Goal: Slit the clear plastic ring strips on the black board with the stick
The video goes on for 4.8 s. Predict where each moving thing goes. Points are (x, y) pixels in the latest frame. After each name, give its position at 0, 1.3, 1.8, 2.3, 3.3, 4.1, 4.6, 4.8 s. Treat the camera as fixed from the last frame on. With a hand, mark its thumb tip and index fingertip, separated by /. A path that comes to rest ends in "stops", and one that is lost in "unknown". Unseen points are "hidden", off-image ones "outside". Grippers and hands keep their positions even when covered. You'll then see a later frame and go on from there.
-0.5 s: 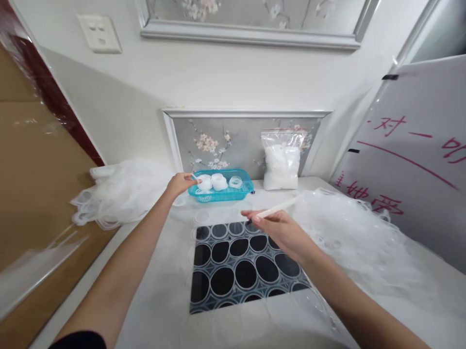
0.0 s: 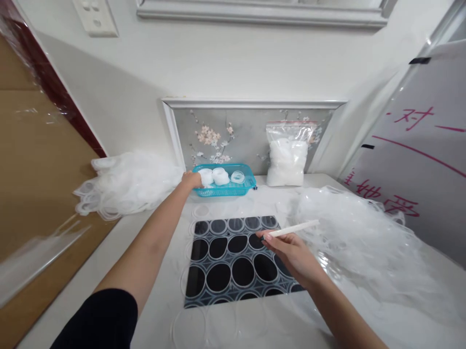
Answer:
white flat stick: (293, 229) outside outside (396, 180) (285, 227) (286, 226) (280, 230) (279, 233)
clear plastic ring sheet: (237, 260) (239, 188) (241, 194) (231, 220) (229, 236) stops
left hand: (205, 183)/(202, 179) (135, 196)/(124, 186) unknown
right hand: (265, 234)/(258, 234) (393, 195)/(378, 193) outside unknown

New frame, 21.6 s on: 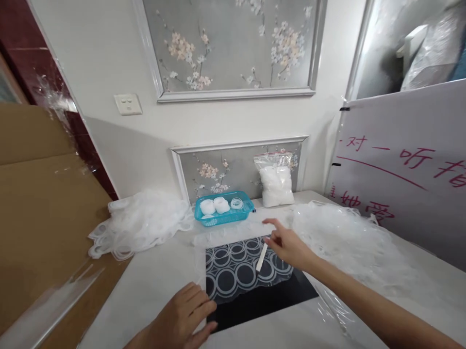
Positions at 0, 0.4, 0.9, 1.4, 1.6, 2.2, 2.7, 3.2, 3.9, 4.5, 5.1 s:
white flat stick: (262, 256) (269, 257) (305, 276) (303, 260) (297, 263) (279, 244) (243, 249) (227, 263) (242, 269) (236, 265) (254, 248)
clear plastic ring sheet: (239, 260) (239, 260) (243, 261) (253, 276) stops
left hand: (207, 325)/(215, 315) (197, 316)/(202, 314) (199, 287)/(201, 296) (212, 292)/(214, 277) (210, 278)/(208, 287) (205, 221)/(204, 225) (211, 285)/(208, 264) (219, 312)/(216, 273) (224, 308)/(218, 265) (223, 308)/(218, 266) (224, 318)/(210, 258)
right hand: (268, 241)/(261, 227) (271, 253)/(268, 253) (297, 273)/(301, 279) (293, 267)/(296, 263) (286, 258)/(291, 260) (275, 242)/(276, 240) (240, 253)/(234, 233) (220, 274)/(215, 256) (219, 279)/(222, 285) (220, 284)/(223, 292) (239, 250)/(234, 252)

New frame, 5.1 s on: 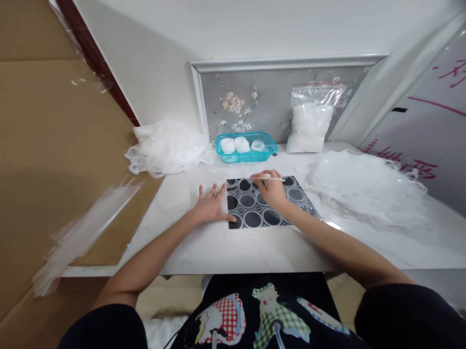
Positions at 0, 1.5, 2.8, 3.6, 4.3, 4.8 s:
white flat stick: (269, 178) (287, 190) (305, 180) (378, 155) (296, 188) (294, 189)
left hand: (235, 221)/(225, 184) (258, 213)/(244, 181) (258, 217)/(254, 180) (264, 200)/(263, 204) (283, 208)/(275, 184) (283, 208)/(274, 184)
right hand: (254, 178)/(249, 180) (270, 193)/(267, 196) (287, 179)/(281, 182) (357, 161)/(358, 163) (282, 191)/(280, 196) (281, 191)/(277, 195)

